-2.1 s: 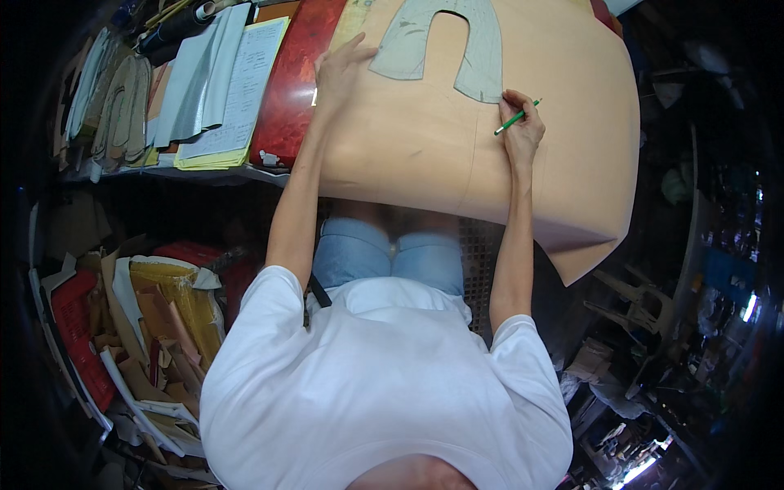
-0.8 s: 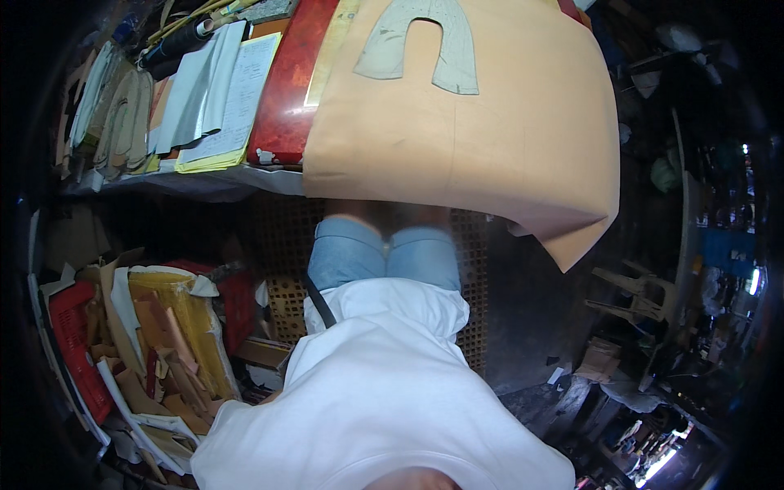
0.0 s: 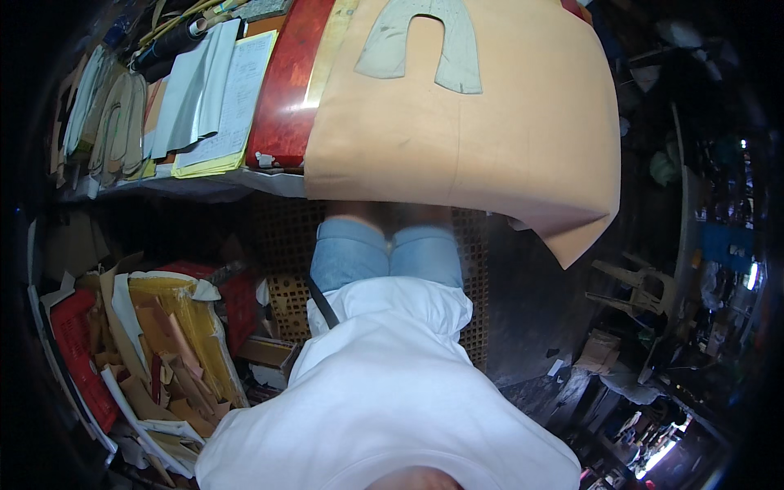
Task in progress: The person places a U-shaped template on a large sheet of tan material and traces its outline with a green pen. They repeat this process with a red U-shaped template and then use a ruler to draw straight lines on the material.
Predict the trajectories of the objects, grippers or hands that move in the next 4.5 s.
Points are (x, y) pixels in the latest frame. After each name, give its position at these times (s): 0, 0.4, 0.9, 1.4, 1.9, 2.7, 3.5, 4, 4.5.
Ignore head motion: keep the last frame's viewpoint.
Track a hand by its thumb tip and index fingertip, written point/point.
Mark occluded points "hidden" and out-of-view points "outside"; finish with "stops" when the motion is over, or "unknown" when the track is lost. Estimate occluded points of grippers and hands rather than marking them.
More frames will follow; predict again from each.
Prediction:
green pen: hidden hidden (445, 315) (421, 300) (418, 290) (446, 298) (432, 299) (445, 297) (438, 299)
left hand: (315, 343)/(319, 335) (316, 346)/(319, 338) (314, 347)/(319, 339) (324, 331)/(326, 328) (352, 304)/(348, 300) (371, 311)/(350, 302) (350, 305)/(335, 292) (336, 316)/(334, 306) (410, 186)/(400, 178)
right hand: (458, 367)/(464, 364) (454, 339)/(468, 341) (427, 304)/(444, 308) (403, 297)/(411, 288) (400, 282)/(400, 273) (426, 300)/(431, 288) (413, 296)/(415, 292) (421, 308)/(414, 299) (414, 309)/(409, 298)

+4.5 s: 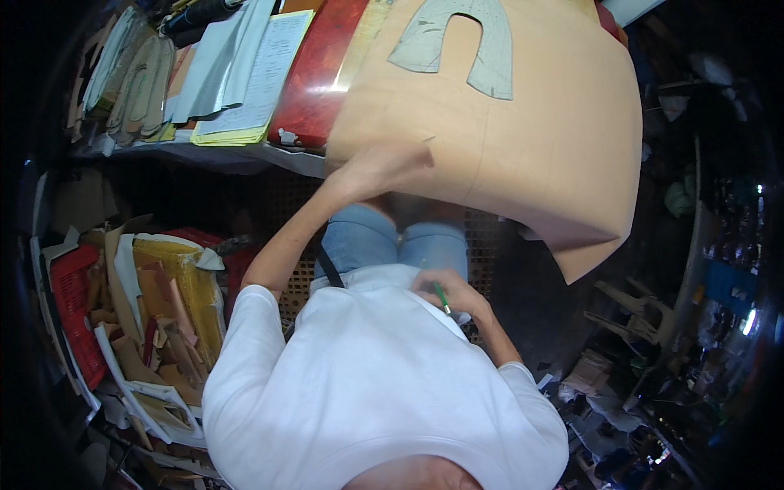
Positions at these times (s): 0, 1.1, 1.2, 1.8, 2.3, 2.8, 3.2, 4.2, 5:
U-shaped template, grey on one side and red on the other: (466, 6) outside outside outside outside (468, 0) outside outside outside
green pen: (441, 296) (471, 38) (435, 35) outside (514, 10) (546, 92) (533, 94) (422, 51) (471, 1)
left hand: (429, 181)/(420, 171) (493, 58)/(496, 29) (494, 67)/(490, 35) (492, 64)/(485, 33) (494, 64)/(485, 34) (493, 63)/(484, 34) (420, 50)/(435, 25) (407, 52)/(434, 27) (409, 61)/(436, 29)
right hand: (416, 303)/(412, 292) (463, 32)/(455, 34) (428, 28)/(424, 33) outside (506, 2)/(506, 10) (543, 83)/(534, 86) (536, 87)/(527, 85) (406, 49)/(408, 54) outside/(467, 2)

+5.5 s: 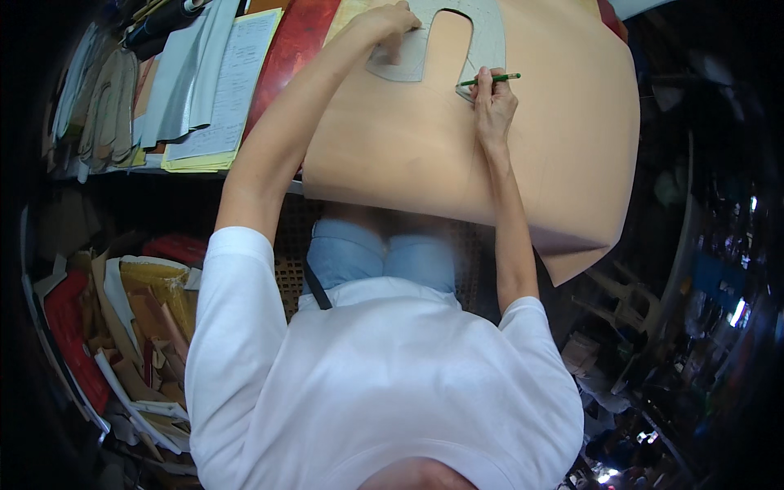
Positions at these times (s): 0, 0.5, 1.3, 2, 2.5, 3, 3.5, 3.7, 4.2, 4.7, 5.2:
U-shaped template, grey on one side and red on the other: (457, 4) (502, 54) (491, 40) (491, 40) (491, 40) (397, 30) (522, 28) (511, 172) (495, 183) (490, 143) (493, 131)
green pen: (489, 80) (542, 105) (527, 121) (541, 150) (531, 152) (456, 62) (514, 89) (586, 131) (566, 100) (496, 49) (496, 54)
large tan sheet: (480, 108) (480, 108) (495, 125) (491, 131) (481, 126) (459, 114) (458, 115) (458, 115) (456, 90) (454, 67) (459, 36)
left hand: (384, 60)/(414, 23) (378, 55)/(411, 20) (373, 6)/(356, 12) (315, 55)/(303, 59) (232, 58)/(224, 63) (289, 63)/(266, 46) (365, 47)/(362, 21) (447, 100)/(469, 105) outside outside outside
right hand: (483, 67)/(475, 79) (539, 96)/(531, 103) (517, 119)/(523, 109) (525, 151)/(535, 138) (515, 155)/(528, 141) (441, 67)/(451, 49) (533, 102)/(507, 84) (598, 144)/(582, 113) (547, 93)/(557, 82) (467, 62)/(482, 46) (465, 67)/(482, 47)

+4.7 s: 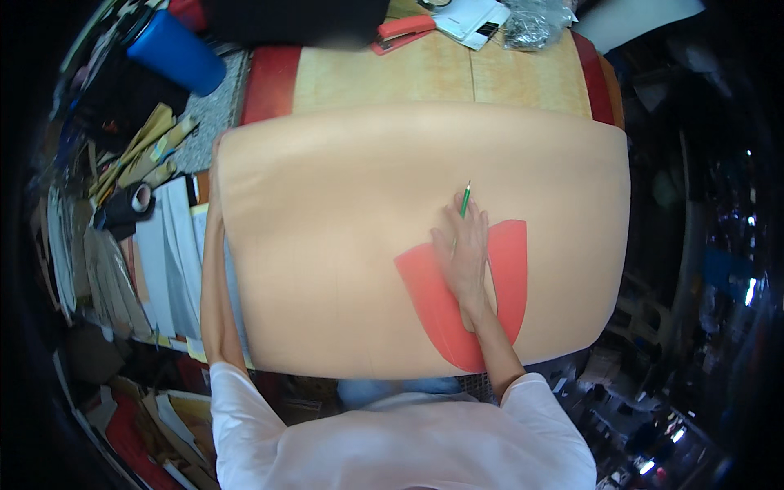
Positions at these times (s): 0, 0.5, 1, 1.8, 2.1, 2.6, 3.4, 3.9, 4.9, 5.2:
U-shaped template, grey on one side and red on the other: (463, 341) (464, 335) (463, 340) (465, 344) (441, 323) (441, 314) (441, 314) (441, 313) (432, 326) (432, 323)
green pen: (464, 206) (465, 215) (454, 217) (522, 292) (506, 273) (505, 265) (504, 267) (505, 266) (391, 173) (398, 145)
large tan sheet: (423, 235) (420, 221) (429, 228) (430, 253) stops
left hand: (243, 146)/(233, 125) (208, 79)/(201, 69) (209, 92)/(227, 66) (387, 295)/(388, 277) (366, 248)/(376, 228) (362, 242)/(374, 222) (361, 244)/(374, 224) (367, 246)/(375, 227) (426, 296)/(407, 252) (429, 299)/(404, 252)
right hand: (436, 232)/(449, 207) (434, 241)/(449, 214) (433, 234)/(444, 208) (504, 290)/(522, 279) (492, 273)/(499, 258) (487, 264)/(496, 252) (484, 267)/(494, 255) (483, 267)/(495, 254) (374, 176)/(380, 176) (383, 148)/(385, 148)

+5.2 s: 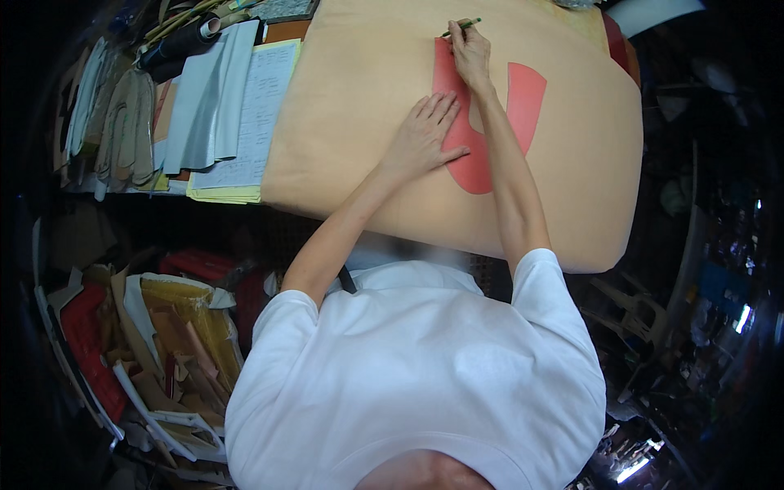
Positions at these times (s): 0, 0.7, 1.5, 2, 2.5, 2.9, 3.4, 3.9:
U-shaped template, grey on one side and red on the other: (474, 162) (470, 161) (476, 154) stops
green pen: (462, 27) (487, 112) (538, 55) (561, 79) (497, 169) (479, 156) (472, 143) (459, 130)
right hand: (451, 23)/(449, 30) (477, 107)/(480, 112) (530, 49)/(525, 54) (554, 71)/(551, 81) (490, 168)/(498, 175) (464, 160)/(469, 167) (459, 140)/(457, 149) (446, 132)/(451, 143)

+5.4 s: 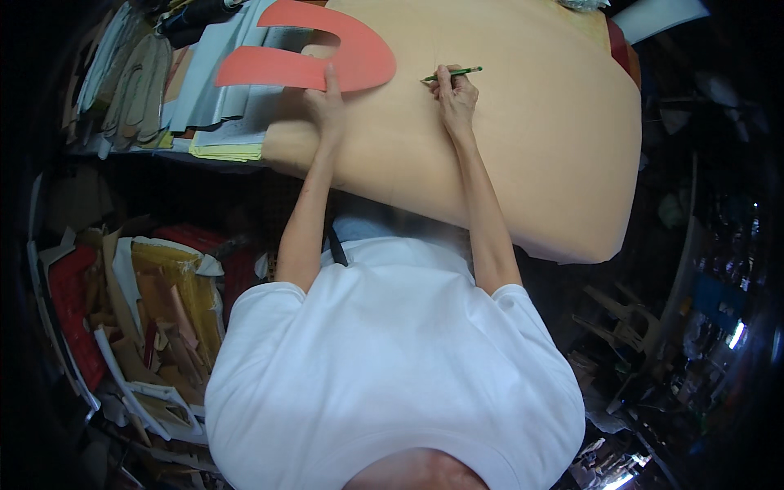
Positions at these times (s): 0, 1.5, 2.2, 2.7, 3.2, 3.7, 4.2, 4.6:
U-shaped template, grey on one side and red on the other: (359, 55) (582, 129) (584, 122) (581, 113) (572, 109) (580, 109) stops
green pen: (452, 75) (613, 199) (611, 192) (607, 192) (604, 186) (604, 193) stops
large tan sheet: (463, 115) (466, 111) (476, 119) (491, 122) (519, 149) stops
left hand: (332, 65)/(322, 62) (340, 59)/(309, 38) (303, 28)/(295, 39) (216, 23)/(214, 35) (323, 20)/outside (498, 175)/(500, 152) (497, 162)/(499, 146) (496, 159)/(500, 143)
right hand: (439, 63)/(434, 73) (598, 186)/(608, 183) (597, 177)/(606, 177) (594, 175)/(602, 175) (591, 170)/(599, 169) (593, 182)/(601, 177) (589, 187)/(595, 181) (587, 185)/(596, 180)

